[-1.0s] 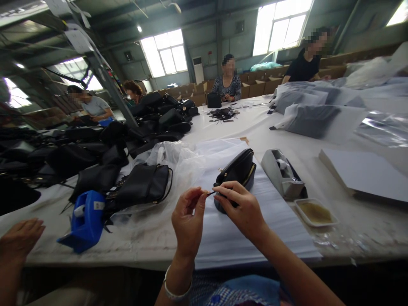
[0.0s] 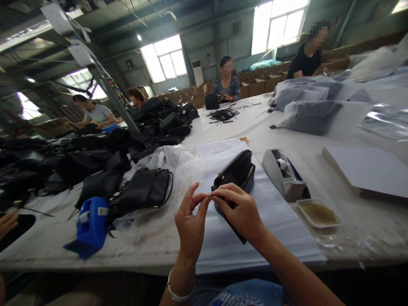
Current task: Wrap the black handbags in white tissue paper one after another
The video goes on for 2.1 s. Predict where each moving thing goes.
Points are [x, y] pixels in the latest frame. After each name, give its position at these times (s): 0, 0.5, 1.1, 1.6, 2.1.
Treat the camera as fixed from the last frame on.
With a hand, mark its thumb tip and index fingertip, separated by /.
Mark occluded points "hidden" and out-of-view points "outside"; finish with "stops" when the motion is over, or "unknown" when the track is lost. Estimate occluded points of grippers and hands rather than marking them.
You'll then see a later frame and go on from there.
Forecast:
black brand hang tag: [232, 224] [229, 222] [237, 198] [225, 202] [189, 209]
left hand: [209, 199]/[196, 184] [201, 199]/[198, 181] [210, 198]/[200, 180] [221, 200]/[219, 180] [177, 212]/[172, 201]
right hand: [215, 197]/[211, 195] [235, 196]/[226, 189] [231, 198]/[228, 185] [223, 200]/[218, 174] unknown

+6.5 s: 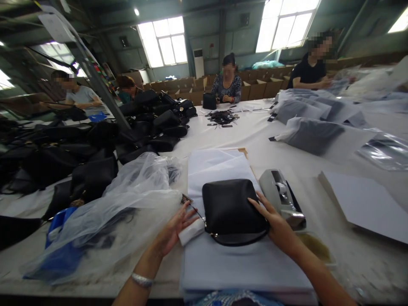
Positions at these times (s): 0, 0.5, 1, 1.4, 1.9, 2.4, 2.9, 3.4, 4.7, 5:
black handbag: [232, 207] [231, 210] [227, 214] [230, 215] [223, 219] [220, 220] [226, 221] [226, 217] [234, 211] [228, 209]
white tissue paper sheet: [229, 242] [229, 242] [232, 174] [240, 164] [256, 183] [236, 180] [248, 184] [243, 173] [225, 196] [225, 196]
left hand: [185, 208]/[189, 202] [200, 234]/[203, 213] [209, 174]/[207, 167] [214, 179]/[217, 176] [220, 175]/[221, 173] [229, 172]/[230, 169] [232, 182]/[227, 187] [219, 158]/[216, 154] [202, 237]/[201, 214] [186, 236]/[184, 221]
right hand: [264, 218]/[250, 200] [260, 216]/[260, 201] [252, 222]/[253, 202] [263, 215]/[259, 202] [240, 210]/[229, 204] [241, 217]/[229, 207] [259, 226]/[251, 217] [249, 213]/[253, 196] [248, 200]/[244, 195] unknown

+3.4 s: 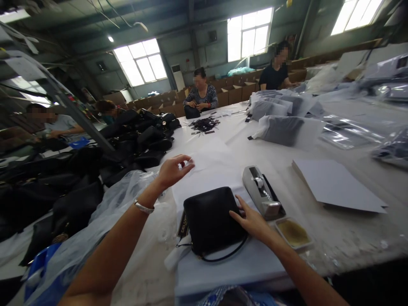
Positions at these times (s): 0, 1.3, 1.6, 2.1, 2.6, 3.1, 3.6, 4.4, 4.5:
black handbag: [214, 220] [221, 213] [215, 211] [207, 209] [209, 209] [210, 210] [212, 207] [210, 214] [210, 214]
white tissue paper sheet: [207, 177] [191, 200] [191, 200] [191, 200] [191, 200] [204, 163] [209, 191] [210, 204] [211, 202]
left hand: [194, 165]/[192, 162] [192, 245]/[189, 222] [177, 248]/[174, 233] [173, 233]/[172, 228] [174, 214]/[174, 214] [197, 161]/[195, 160] [200, 219]/[211, 207] [176, 200]/[182, 194] [174, 204]/[180, 198]
right hand: [231, 211]/[235, 195] [230, 199]/[228, 195] unknown

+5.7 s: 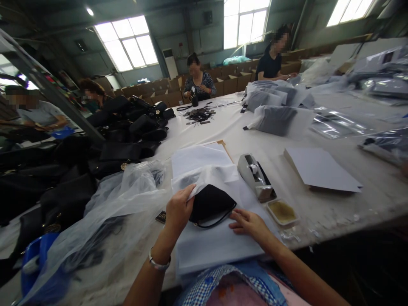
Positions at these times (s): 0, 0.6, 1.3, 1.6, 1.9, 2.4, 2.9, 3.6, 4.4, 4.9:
black handbag: [210, 201] [205, 198] [210, 191] [207, 187] [208, 187] [203, 181] [202, 182] stops
white tissue paper sheet: [210, 180] [210, 177] [206, 175] [207, 177] [207, 172] [196, 167] [203, 169] [207, 172] [204, 175] [204, 176]
left hand: [192, 195]/[195, 185] [191, 197]/[199, 186] [190, 195]/[198, 185] [198, 199]/[203, 190] [197, 193]/[200, 183] [194, 184]/[199, 176] [196, 193]/[200, 183] [195, 195]/[196, 186] [204, 195]/[204, 183] [203, 198]/[203, 185]
right hand: [232, 213]/[230, 213] [216, 198]/[210, 209] [220, 194]/[221, 195] [218, 191]/[218, 193] [217, 193]/[219, 195] [212, 187]/[214, 189] [232, 172]/[232, 160] [249, 160]/[238, 161] [216, 204]/[209, 194] [229, 230]/[224, 229]

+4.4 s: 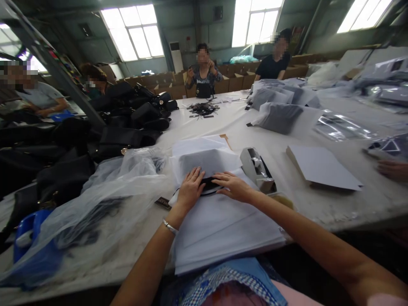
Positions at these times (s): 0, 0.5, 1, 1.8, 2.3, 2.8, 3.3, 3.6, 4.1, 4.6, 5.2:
white tissue paper sheet: [206, 163] [206, 165] [207, 174] [204, 172] [205, 170] stops
strip of clear tape: hidden hidden hidden hidden hidden hidden hidden hidden [269, 191] [279, 178] [212, 155]
left hand: [205, 183]/[205, 171] [204, 185]/[204, 173] [202, 181]/[204, 173] [195, 172]/[198, 172] [188, 163]/[189, 162] [205, 175]/[208, 168] stops
right hand: [217, 192]/[210, 181] [229, 217]/[223, 216] [221, 192]/[215, 195] [208, 163]/[209, 162] [208, 161]/[209, 160] [209, 157]/[210, 158] [262, 159]/[262, 159] [262, 170]/[260, 175] [274, 188]/[270, 190] [292, 183]/[279, 180] [213, 158]/[216, 158]

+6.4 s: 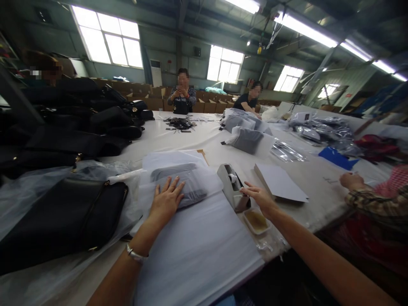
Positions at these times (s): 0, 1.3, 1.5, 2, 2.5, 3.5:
black handbag: [180, 185] [178, 186] [179, 187] [178, 188] [177, 186] [168, 158]
white tissue paper sheet: [183, 184] [181, 185] [181, 186] [179, 187] [180, 186] [168, 158]
strip of clear tape: hidden [244, 190] [213, 184] [162, 175] hidden hidden
left hand: [181, 193]/[184, 183] [172, 187]/[176, 174] [160, 184]/[163, 171] [158, 184]/[157, 169] [158, 184]/[158, 171] [157, 165]/[151, 153]
right hand: [241, 188]/[239, 192] [255, 191]/[245, 191] [218, 186]/[214, 184] [165, 179]/[169, 177] [181, 161]/[183, 159] [177, 163]/[171, 152]

